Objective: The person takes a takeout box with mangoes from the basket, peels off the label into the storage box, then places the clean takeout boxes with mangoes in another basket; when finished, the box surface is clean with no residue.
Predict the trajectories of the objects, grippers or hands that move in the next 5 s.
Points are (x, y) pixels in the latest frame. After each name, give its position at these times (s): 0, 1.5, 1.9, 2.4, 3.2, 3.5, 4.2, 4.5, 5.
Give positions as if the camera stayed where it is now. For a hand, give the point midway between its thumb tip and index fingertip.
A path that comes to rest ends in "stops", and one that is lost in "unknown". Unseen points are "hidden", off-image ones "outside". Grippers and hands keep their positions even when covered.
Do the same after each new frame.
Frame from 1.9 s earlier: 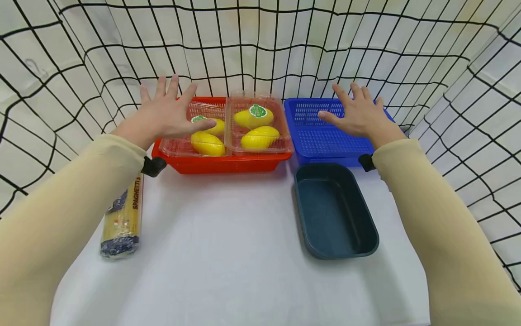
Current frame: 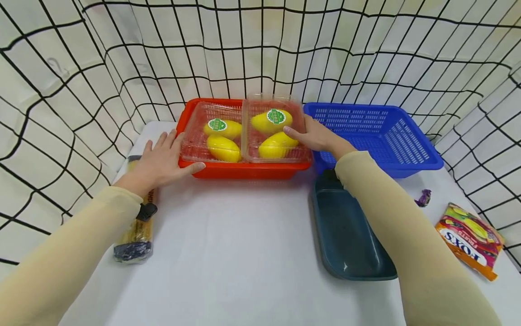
clear plastic takeout box with two mangoes: (275, 130) (269, 121) (272, 123) (274, 122) (267, 180) (263, 232) (265, 224) stops
round green and white label sticker: (276, 117) (266, 109) (268, 109) (271, 108) (267, 158) (260, 207) (266, 207) stops
right hand: (279, 124) (276, 115) (275, 118) (278, 118) (291, 173) (283, 218) (276, 222) (278, 219) (278, 203)

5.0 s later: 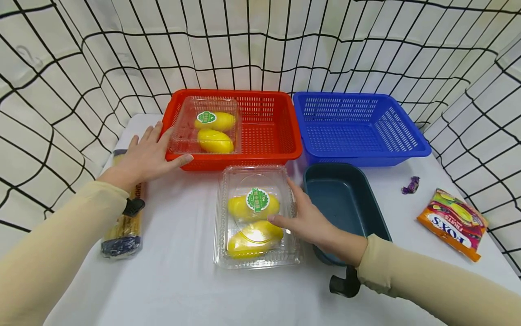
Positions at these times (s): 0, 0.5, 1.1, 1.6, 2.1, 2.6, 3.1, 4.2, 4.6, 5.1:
clear plastic takeout box with two mangoes: (256, 216) (258, 216) (258, 216) (259, 215) (259, 217) (257, 222) (252, 224) (246, 224) (250, 223) (251, 220)
round green and white label sticker: (257, 200) (258, 200) (257, 200) (257, 200) (256, 202) (251, 206) (247, 206) (239, 213) (244, 215) (245, 211)
right hand: (268, 195) (266, 183) unknown

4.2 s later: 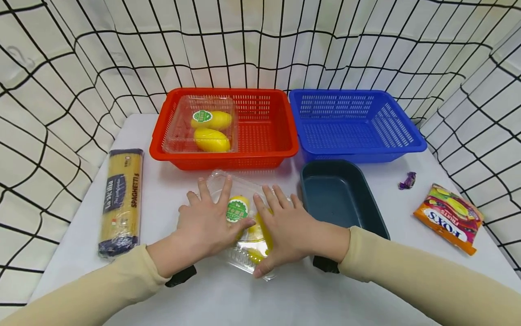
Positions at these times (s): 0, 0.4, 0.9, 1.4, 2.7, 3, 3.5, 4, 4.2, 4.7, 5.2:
round green and white label sticker: (236, 212) (240, 213) (242, 210) hidden (241, 208) (241, 208) (239, 210) (239, 210) (238, 210) (242, 209) (256, 190)
left hand: (231, 198) (232, 212) (232, 211) unknown
right hand: (244, 231) (255, 223) (242, 214) unknown

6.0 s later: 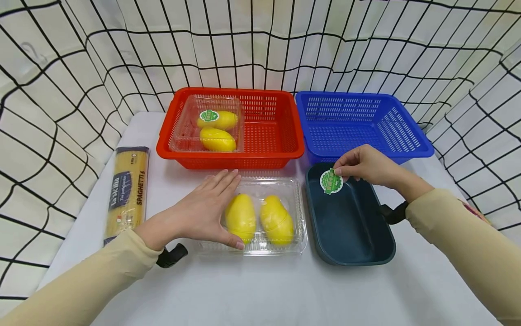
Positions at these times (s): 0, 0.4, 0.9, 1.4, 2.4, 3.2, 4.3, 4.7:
round green and white label sticker: (331, 181) (325, 193) (320, 192) stops
right hand: (323, 173) (316, 185) (311, 184) (308, 184) (310, 186) (309, 170) (264, 194) (265, 209)

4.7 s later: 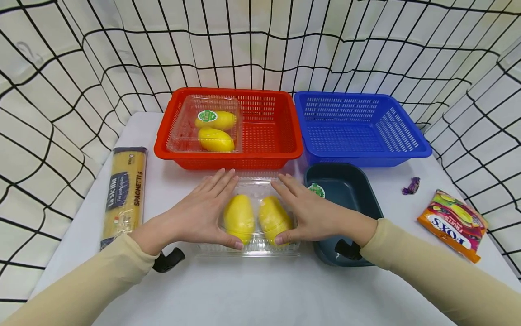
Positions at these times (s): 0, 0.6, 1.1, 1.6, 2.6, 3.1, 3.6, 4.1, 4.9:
clear plastic takeout box with two mangoes: (249, 216) (250, 216) (249, 216) (252, 216) (249, 226) stops
right hand: (263, 210) (263, 213) (261, 211) (255, 202) (264, 212) (263, 199) (264, 200) (260, 193) (253, 191)

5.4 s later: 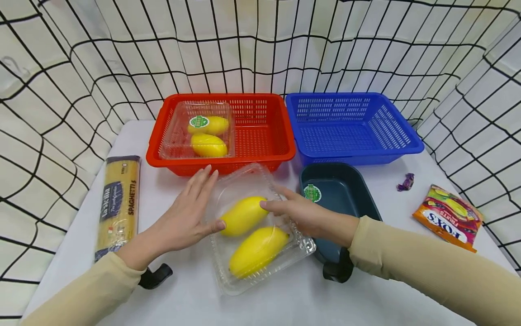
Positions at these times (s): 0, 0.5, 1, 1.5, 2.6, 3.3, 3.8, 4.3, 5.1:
clear plastic takeout box with two mangoes: (256, 228) (293, 217) (360, 175) (386, 149) (344, 114) (332, 122) (333, 122) (327, 127) (325, 129)
left hand: (213, 197) (237, 162) (283, 160) (298, 161) unknown
right hand: (258, 194) (303, 184) (372, 155) (397, 135) (344, 96) (337, 109) (343, 115) (337, 125) (341, 126)

